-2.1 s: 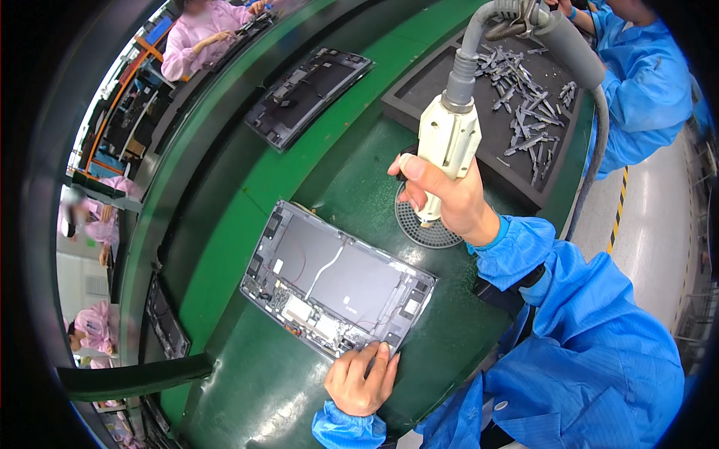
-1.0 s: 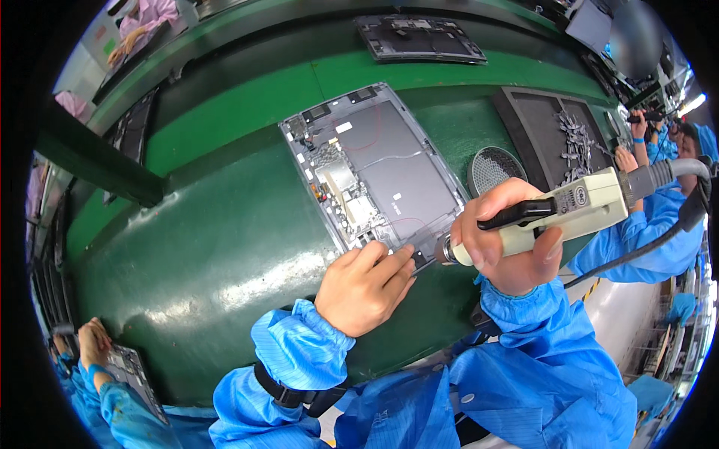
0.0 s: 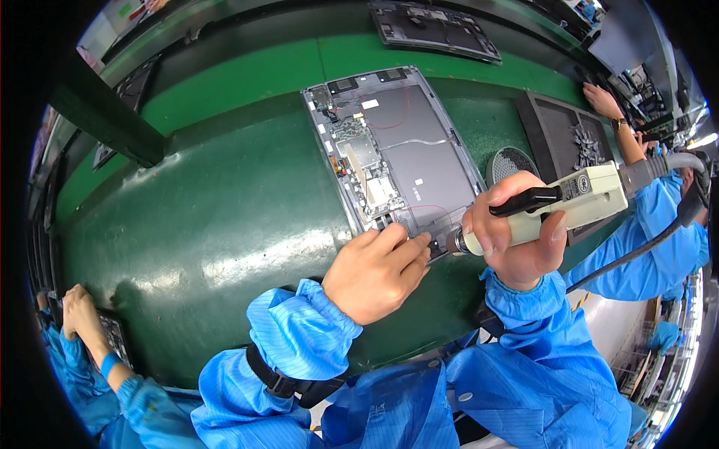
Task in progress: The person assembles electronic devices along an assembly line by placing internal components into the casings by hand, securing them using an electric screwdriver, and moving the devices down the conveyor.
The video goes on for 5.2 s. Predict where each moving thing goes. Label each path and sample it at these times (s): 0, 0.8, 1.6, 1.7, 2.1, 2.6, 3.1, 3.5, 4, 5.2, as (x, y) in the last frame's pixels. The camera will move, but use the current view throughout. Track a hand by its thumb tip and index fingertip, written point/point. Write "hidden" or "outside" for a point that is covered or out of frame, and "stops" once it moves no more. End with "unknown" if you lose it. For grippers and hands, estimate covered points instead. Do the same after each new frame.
cream electric screwdriver: (553, 208) (598, 173) (569, 157) (570, 157) (596, 179) (536, 220) (525, 247) (595, 204) (588, 180) (588, 180)
gray tablet casing with white cable: (393, 161) (452, 160) (433, 162) (435, 164) (421, 163) (372, 180) (390, 174) (435, 197) (446, 210) (467, 190)
left hand: (414, 270)/(425, 254) (399, 270)/(431, 253) (378, 284)/(395, 259) (379, 287)/(393, 260) (392, 282)/(402, 254) (401, 281)/(411, 252) (397, 283)/(407, 258) (394, 273)/(407, 248) (387, 273)/(399, 251) (422, 386)/(419, 373)
right hand: (573, 225)/(492, 193) (591, 159)/(556, 147) (555, 137)/(548, 131) (557, 139)/(547, 133) (618, 171)/(578, 143) (571, 238)/(476, 206) (480, 302)/(438, 242) (596, 189)/(571, 172) (542, 250)/(537, 240) (486, 231)/(479, 218)

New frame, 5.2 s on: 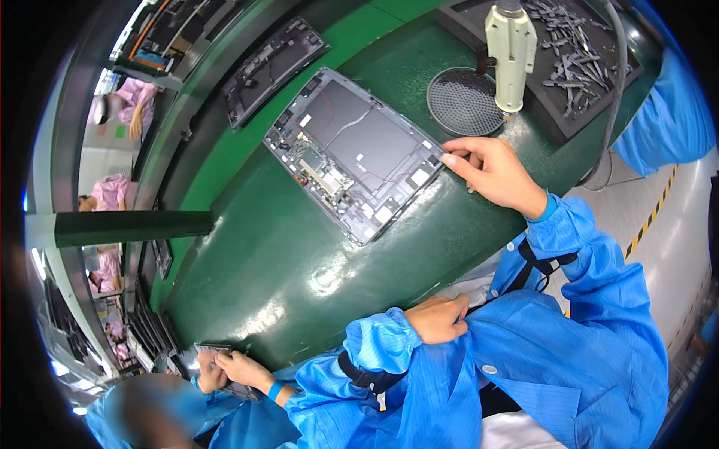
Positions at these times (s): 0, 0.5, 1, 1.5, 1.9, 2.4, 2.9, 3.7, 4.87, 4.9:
gray tablet casing with white cable: (354, 152) (355, 149) (334, 149) (340, 149) (349, 146) (280, 67) (234, 77) stops
gray tablet casing with black cable: (273, 71) (273, 71) (273, 71) (243, 88) (257, 78) (203, 93) (311, 168) (319, 159) (336, 144) (335, 146)
small black speaker module: hidden hidden hidden hidden hidden hidden (317, 194) (357, 186) (347, 172) (346, 174)
left hand: (462, 325)/(459, 312) (450, 339)/(430, 341) (310, 185)/(318, 198) (229, 130)/(214, 144) (238, 115)/(233, 130) (182, 139)/(187, 134) (358, 246)/(365, 230) (327, 223)/(312, 214) (317, 228)/(308, 228) (316, 229)/(308, 229)
right hand: (448, 158)/(446, 147) (440, 148)/(440, 138) (412, 157)/(419, 123) (426, 165)/(422, 156) (443, 161)/(436, 155) (323, 65)/(321, 68) (343, 132)/(336, 101) (365, 190)/(364, 173) (358, 183)/(350, 171) (358, 182)/(351, 172)

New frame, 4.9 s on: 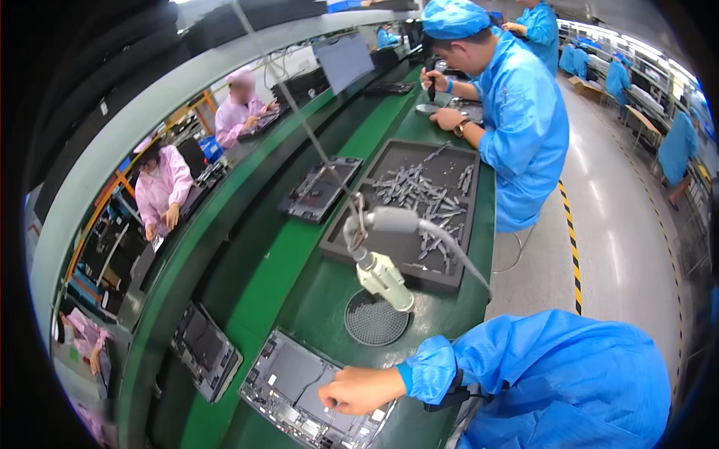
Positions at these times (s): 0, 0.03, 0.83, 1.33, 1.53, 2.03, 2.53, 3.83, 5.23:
cream electric screwdriver: (384, 281) (384, 281) (384, 281) (384, 281) (384, 281) (384, 281) (373, 267) (360, 290) (374, 304)
gray tablet casing with black cable: (315, 393) (315, 394) (286, 416) (290, 429) (291, 427) (302, 397) (321, 382) (304, 396) (303, 397)
small black speaker module: (330, 405) (330, 407) (360, 429) (372, 436) (372, 434) (367, 440) (373, 420) stops
left hand: outside outside (370, 439)/(336, 430) outside/(352, 437) outside/(353, 437) outside/(358, 441) (376, 428)/(370, 424) stops
right hand: (344, 410)/(333, 405) (344, 409)/(334, 405) (365, 430)/(359, 425) (374, 428)/(369, 428) (372, 426)/(366, 425) (377, 433)/(374, 428) (347, 278)/(345, 281) (340, 291)/(334, 290) (358, 316)/(339, 316)

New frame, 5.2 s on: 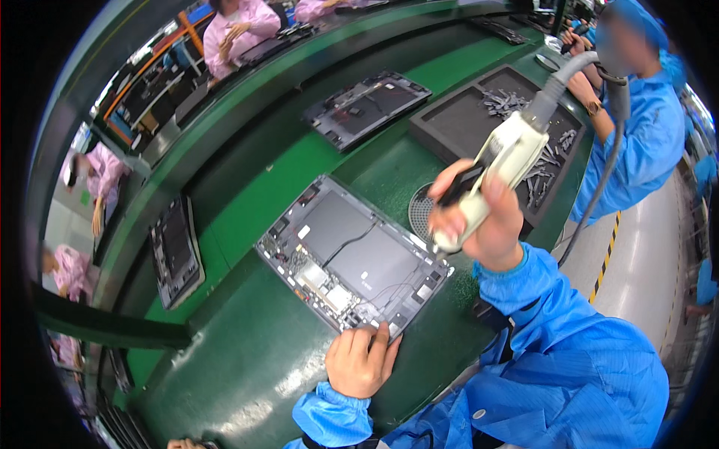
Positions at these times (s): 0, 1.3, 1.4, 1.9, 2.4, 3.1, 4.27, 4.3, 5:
cream electric screwdriver: (494, 177) (502, 165) (483, 200) (396, 298) (412, 308) (502, 171) stops
gray tablet casing with black cable: (352, 260) (337, 281) (324, 288) (312, 293) (324, 285) (340, 281) (188, 244) stops
gray tablet casing with black cable: (366, 109) (366, 109) (366, 109) (366, 109) (366, 109) (366, 109) (366, 109) (366, 109) (317, 137)
left hand: (391, 340)/(386, 327) (396, 347)/(391, 331) (389, 347)/(383, 332) (390, 347)/(380, 330) (393, 344)/(388, 327) (380, 342)/(372, 337) (274, 324)/(278, 321) (282, 325)/(284, 322) (296, 173)/(289, 185)
right hand: (478, 180)/(443, 176) (512, 142)/(467, 151) (506, 172)/(437, 190) (405, 310)/(368, 304) (405, 335)/(378, 317) (532, 210)/(532, 193) (304, 253)/(302, 234) (319, 267)/(312, 250) (336, 227)/(333, 230)

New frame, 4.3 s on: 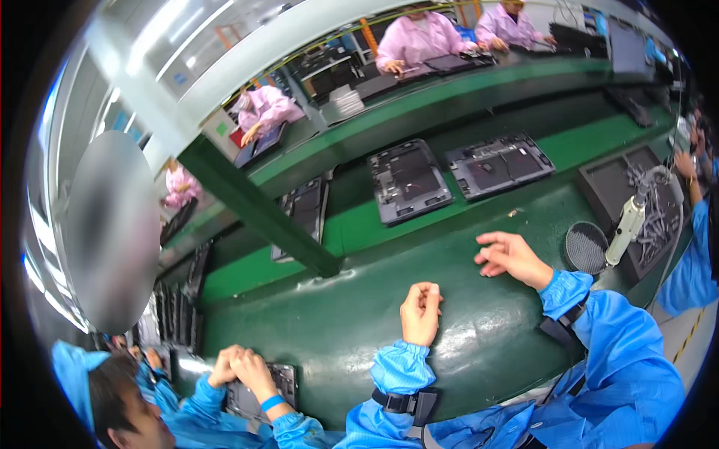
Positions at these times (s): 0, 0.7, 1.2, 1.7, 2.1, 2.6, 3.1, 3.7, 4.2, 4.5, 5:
cream electric screwdriver: (626, 230) (626, 230) (626, 230) (626, 230) (626, 230) (626, 230) (626, 230) (626, 230) (626, 230) (626, 230) (621, 199)
gray tablet casing with black cable: (500, 166) (500, 158) (509, 168) (509, 271) (513, 273) (522, 260) (519, 266) stops
small black speaker module: hidden hidden hidden (520, 283) (531, 287) (529, 290) (526, 323) (526, 331) (528, 331) (536, 323) (536, 323)
left hand: (434, 287)/(434, 286) (480, 179)/(469, 187) (504, 183)/(499, 192) (457, 292)/(447, 305) (482, 305)/(471, 304) (517, 315)/(517, 300) (486, 312)/(490, 304) (485, 310)/(487, 306) (513, 335)/(516, 322) (511, 345)/(517, 327) (514, 339)/(526, 322)
right hand: (484, 253)/(479, 241) (506, 230)/(501, 231) (535, 198)/(524, 200) (540, 271)/(533, 252) (544, 283)/(537, 271) (541, 284)/(535, 279) (542, 322)/(539, 318) (540, 330)/(535, 325) (545, 331)/(538, 326) (576, 301)/(578, 282) (610, 191)/(602, 197)

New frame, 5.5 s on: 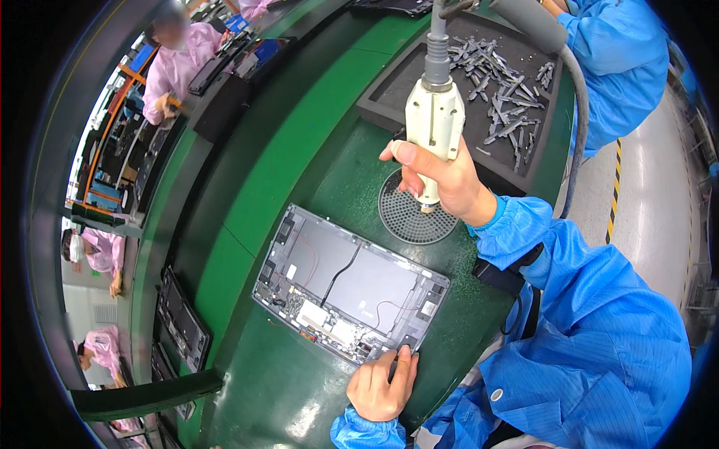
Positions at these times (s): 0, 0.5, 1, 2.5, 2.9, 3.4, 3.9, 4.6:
cream electric screwdriver: (434, 137) (457, 131) (386, 343) (450, 149) (446, 152) (367, 380) (362, 389) (470, 203)
left hand: (407, 357)/(406, 350) (404, 351)/(406, 344) (411, 355)/(406, 345) (379, 370)/(375, 360) (372, 364)/(369, 360) (376, 351)/(370, 351) (381, 349)/(374, 347) (402, 333)/(377, 337)
right hand: (396, 150)/(394, 152) (437, 118)/(401, 130) (420, 356)/(376, 333) (420, 147)/(402, 160) (417, 148)/(401, 163) (413, 387)/(358, 357) (393, 400)/(357, 361) (464, 185)/(419, 200)

